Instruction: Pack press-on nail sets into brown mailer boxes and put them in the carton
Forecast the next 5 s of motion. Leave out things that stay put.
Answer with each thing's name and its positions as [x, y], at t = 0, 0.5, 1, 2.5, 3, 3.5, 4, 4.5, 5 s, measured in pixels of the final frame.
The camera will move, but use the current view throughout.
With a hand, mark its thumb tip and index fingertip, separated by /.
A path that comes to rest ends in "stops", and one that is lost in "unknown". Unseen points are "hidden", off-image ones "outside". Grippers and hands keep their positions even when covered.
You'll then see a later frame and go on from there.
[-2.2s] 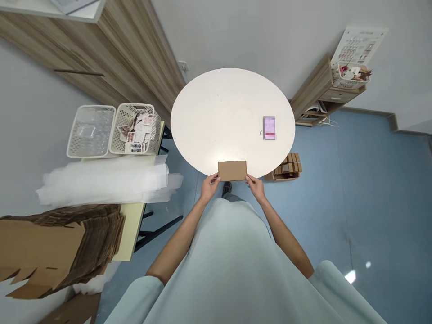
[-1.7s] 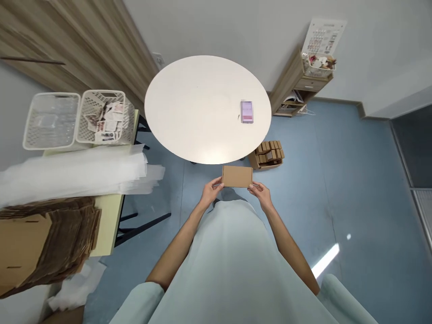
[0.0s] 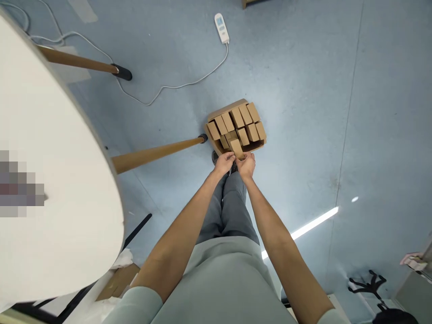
left hand: [235, 157]/[236, 154] [235, 148]/[237, 145] [235, 162]/[234, 159] outside outside outside outside outside outside
right hand: [237, 157]/[241, 155] [235, 148]/[239, 144] [247, 160]/[249, 156] outside outside unknown

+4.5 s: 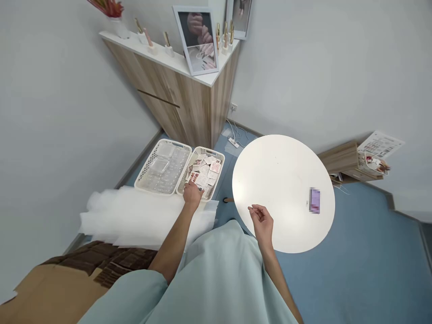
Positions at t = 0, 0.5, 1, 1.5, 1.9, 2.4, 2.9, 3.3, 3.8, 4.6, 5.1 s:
card of dark press-on nails: [199, 188] [205, 184] [273, 209] [288, 218] [288, 221] [285, 219] [279, 219] [276, 217] [272, 219] [281, 210] [282, 213]
left hand: [203, 191]/[192, 183] [212, 188]/[204, 180] [269, 199]/[275, 201] [286, 211]/[287, 216] [291, 217]/[287, 217] [280, 213]/[277, 210] [271, 212]/[268, 207] [271, 208]/[270, 209] [276, 213]/[272, 214] [280, 212]/[273, 209] [283, 211]/[277, 206]
right hand: [251, 209]/[252, 207] [254, 206]/[253, 205] [272, 219]/[279, 197] [283, 229]/[294, 206] [285, 229]/[297, 208] [284, 232]/[294, 207] [283, 233]/[291, 207] [278, 228]/[288, 204] [267, 223]/[272, 202] [290, 215]/[282, 211] [291, 219]/[284, 220]

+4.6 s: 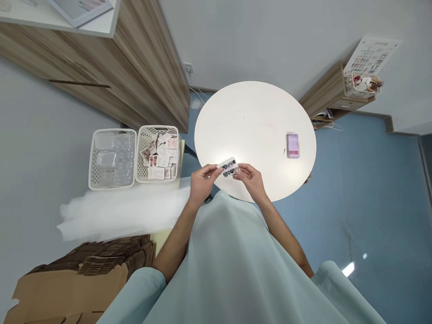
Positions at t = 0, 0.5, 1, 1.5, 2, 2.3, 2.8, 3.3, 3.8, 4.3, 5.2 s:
card of dark press-on nails: [228, 167] [229, 170] [227, 172] [233, 172] [234, 172] [236, 172] [240, 176] [226, 176] [218, 173] hidden hidden
left hand: [225, 169]/[222, 169] [223, 168]/[225, 165] [229, 173]/[230, 162] [230, 175]/[225, 165] [232, 175]/[224, 165] [234, 176]/[225, 163] [240, 174]/[239, 169] [224, 175]/[219, 171] [190, 177]/[188, 172] [140, 178]/[139, 173] [113, 162]/[101, 159]
right hand: [236, 170]/[235, 168] [239, 173]/[237, 177] [235, 178]/[238, 179] [240, 178]/[240, 180] [241, 176]/[242, 180] [241, 183]/[242, 173] [240, 186]/[241, 164] [225, 183]/[220, 164] [215, 179]/[214, 163] [182, 175]/[181, 156] [167, 185]/[166, 174]

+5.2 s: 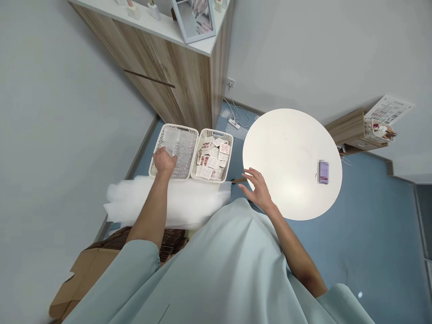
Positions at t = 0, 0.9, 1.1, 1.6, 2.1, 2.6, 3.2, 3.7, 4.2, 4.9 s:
card of dark press-on nails: hidden [257, 182] [257, 182] [257, 182] [257, 182] [257, 182] [257, 182] [260, 182] [257, 181] [288, 187]
clear plastic hinged case: [169, 151] [266, 174] [286, 184] [296, 192] [290, 195] [283, 192] [283, 192] [248, 195] [241, 195] [274, 188]
left hand: [177, 154]/[167, 149] [273, 184]/[262, 162] [296, 194]/[284, 172] [307, 204]/[296, 182] [299, 205]/[288, 180] [291, 188]/[281, 175] [282, 189]/[279, 187] [246, 193]/[246, 191] [236, 194]/[237, 192] [274, 184]/[274, 181]
right hand: [240, 185]/[240, 175] [276, 187]/[275, 170] [292, 192]/[288, 174] [306, 201]/[298, 184] [300, 203]/[293, 185] [293, 199]/[293, 201] [293, 200]/[290, 203] [266, 186]/[265, 180] [259, 185]/[261, 179] [300, 189]/[298, 187]

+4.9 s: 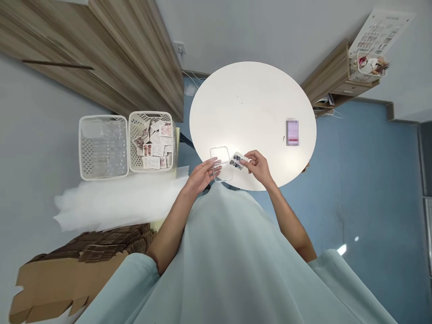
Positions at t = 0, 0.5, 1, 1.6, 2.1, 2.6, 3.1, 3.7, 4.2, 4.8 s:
card of dark press-on nails: [238, 161] [234, 176] [236, 180] [235, 183] [235, 177] [236, 167] [234, 164] [221, 161] [216, 161] [215, 161]
clear plastic hinged case: [221, 166] [233, 169] [236, 172] [235, 175] [236, 170] [237, 166] [234, 163] [221, 161] [216, 161] [215, 161]
left hand: [215, 161]/[217, 158] [227, 163]/[229, 160] [229, 166]/[232, 164] [230, 173]/[233, 170] [228, 173]/[229, 166] [229, 164]/[229, 158] [227, 163]/[222, 156] [218, 165]/[213, 163] [211, 165]/[209, 163] [158, 195]/[152, 193]
right hand: [241, 161]/[245, 159] [238, 176]/[236, 172] [240, 173]/[239, 170] [240, 153]/[242, 162] [245, 152]/[244, 154] [244, 174]/[246, 171] [241, 168]/[242, 174] [225, 164]/[227, 171] [220, 165]/[223, 171] [199, 175]/[205, 178]

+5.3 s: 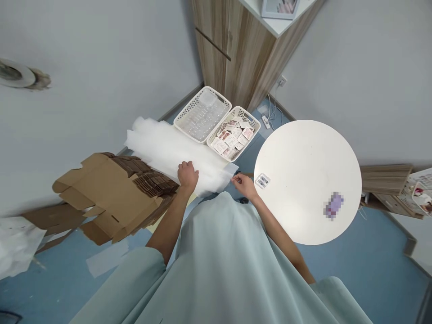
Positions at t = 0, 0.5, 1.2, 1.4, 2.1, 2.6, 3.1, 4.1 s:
card of dark press-on nails: [262, 181] [262, 181] [262, 181] [262, 181] [262, 181] [263, 181] [279, 197] [285, 205]
clear plastic hinged case: [262, 181] [262, 181] [262, 181] [262, 181] [262, 181] [263, 181] [279, 197] [285, 205]
white foam wrap sheet: [213, 173] [213, 173] [253, 176] [275, 182] [291, 196] [292, 196] [292, 197] [301, 198]
left hand: [197, 170]/[193, 164] [195, 170]/[198, 169] [250, 190]/[242, 171] [269, 192]/[261, 179] [277, 197]/[275, 189] [263, 188]/[268, 179] [276, 203]/[283, 191] [282, 208]/[286, 199]
right hand: [232, 180]/[232, 182] [228, 178]/[228, 179] [268, 180]/[266, 185] [293, 192]/[289, 196] [305, 211]/[299, 213] [303, 208]/[301, 212] [300, 216]/[301, 214] [291, 217]/[289, 218]

